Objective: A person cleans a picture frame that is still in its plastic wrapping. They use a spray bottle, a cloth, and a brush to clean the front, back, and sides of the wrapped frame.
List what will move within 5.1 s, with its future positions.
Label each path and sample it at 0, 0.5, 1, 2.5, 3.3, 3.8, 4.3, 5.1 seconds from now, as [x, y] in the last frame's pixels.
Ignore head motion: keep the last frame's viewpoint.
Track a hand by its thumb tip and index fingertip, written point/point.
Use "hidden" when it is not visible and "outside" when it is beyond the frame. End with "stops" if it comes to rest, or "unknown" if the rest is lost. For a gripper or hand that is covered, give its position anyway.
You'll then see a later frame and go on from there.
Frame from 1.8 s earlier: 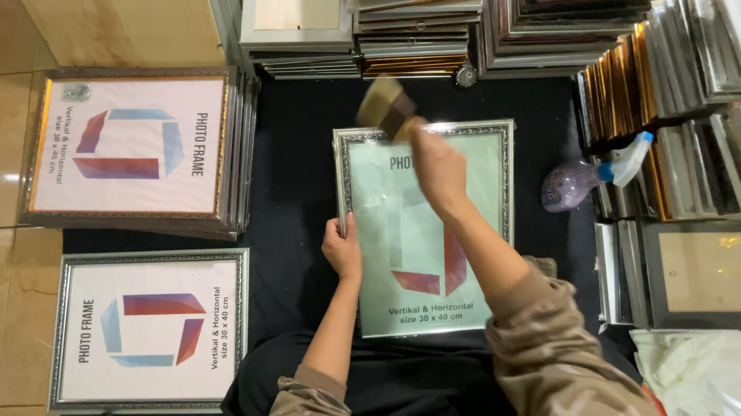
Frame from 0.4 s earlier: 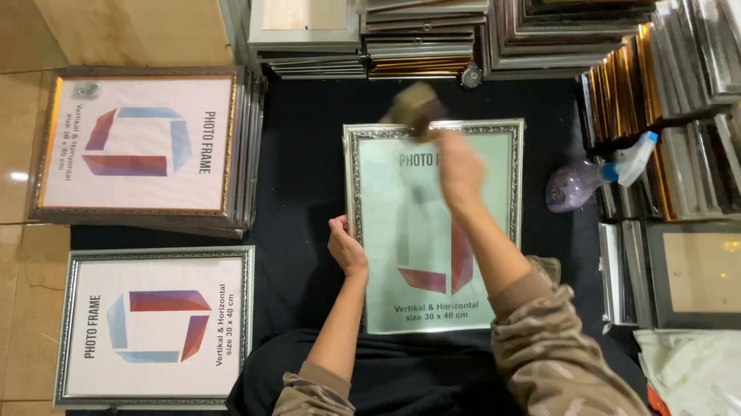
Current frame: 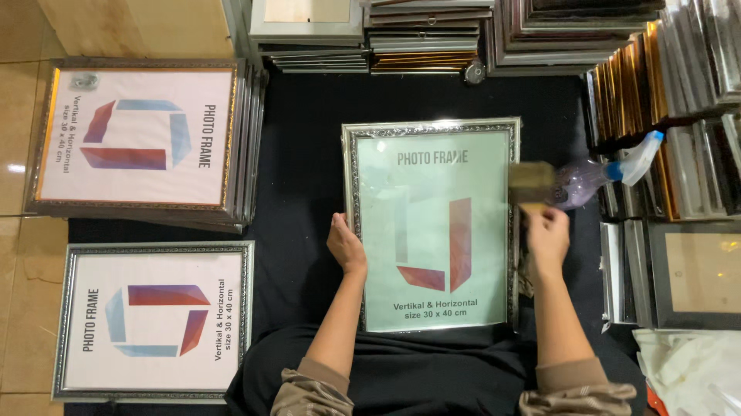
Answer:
plastic-wrapped silver picture frame: [434, 225] [412, 220] [411, 225] [337, 214] [390, 218] [396, 221] [406, 220] [403, 217]
paintbrush with red-tipped handle: [535, 201] [554, 241] stops
crumpled beige cloth: [524, 277] [524, 277] [524, 277] [516, 267] [448, 163] [422, 137] [336, 117] [487, 178]
left hand: [334, 215]/[352, 218] [340, 194]/[334, 204] [344, 215]/[332, 212] [285, 211]/[268, 200] [325, 209]/[321, 209] [337, 215]/[330, 216] [337, 213]/[332, 215] [304, 213]/[339, 202]
right hand: [535, 212]/[544, 207] [555, 250]/[564, 248] [481, 241]/[490, 236] [491, 265]/[512, 247] [453, 176]/[459, 162] [436, 139]/[436, 136] [336, 129]/[340, 110] [470, 182]/[475, 169]

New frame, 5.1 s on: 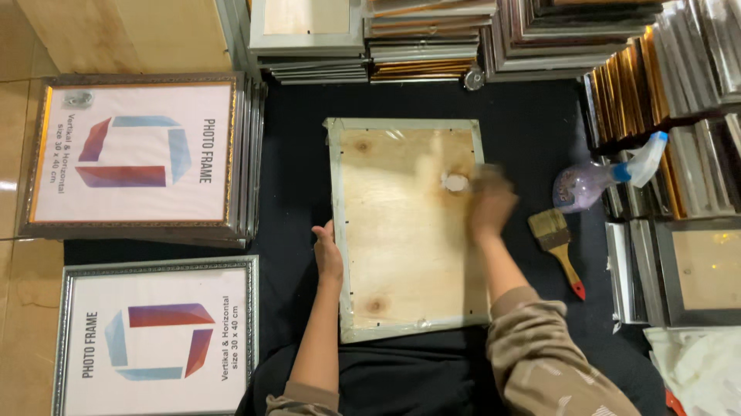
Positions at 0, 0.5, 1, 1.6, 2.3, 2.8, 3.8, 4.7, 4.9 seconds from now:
crumpled beige cloth: [489, 185] [512, 194] [514, 162] [438, 149] [513, 219] [488, 231] [414, 264] [400, 239] [402, 241]
left hand: [308, 228]/[343, 214] [313, 224]/[343, 213] [320, 217]/[346, 211] [335, 215]/[335, 217] [331, 213]/[335, 214] [343, 216]/[338, 215] [329, 218]/[348, 209] [347, 229]/[343, 226] [340, 232]/[340, 231]
right hand: [471, 190]/[475, 177] [485, 202]/[488, 200] [497, 174]/[504, 161] [442, 178]/[440, 161] [500, 239]/[501, 223] [472, 252]/[471, 242] [430, 279]/[425, 264] [422, 260]/[420, 248] [421, 236]/[414, 235]

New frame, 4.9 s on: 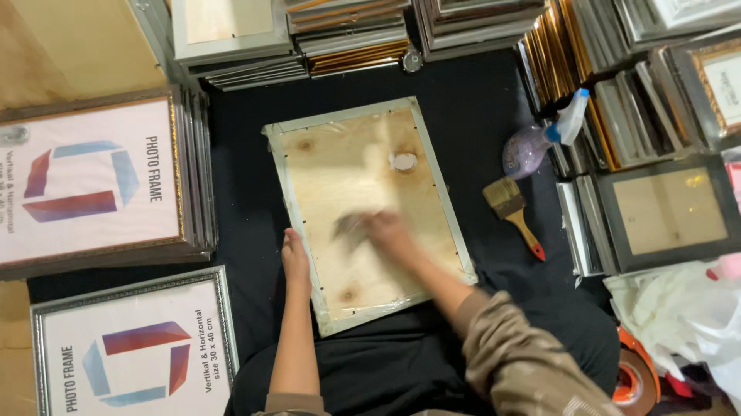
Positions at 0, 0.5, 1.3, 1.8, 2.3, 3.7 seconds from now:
plastic-wrapped silver picture frame: [367, 211] [360, 209] [363, 209] [365, 210] [363, 210] [353, 222]
crumpled beige cloth: [353, 228] [279, 168] [463, 181] [445, 230] [483, 220] [480, 255]
left hand: [288, 228]/[293, 227] [289, 224]/[286, 221] [304, 225]/[295, 219] [315, 246]/[301, 228] [312, 242]/[302, 227] [351, 264]/[315, 229]
right hand: [371, 220]/[365, 220] [304, 188]/[281, 179] [451, 203]/[448, 190] [441, 249]/[439, 243] [471, 244]/[470, 234] [399, 328]/[390, 286]

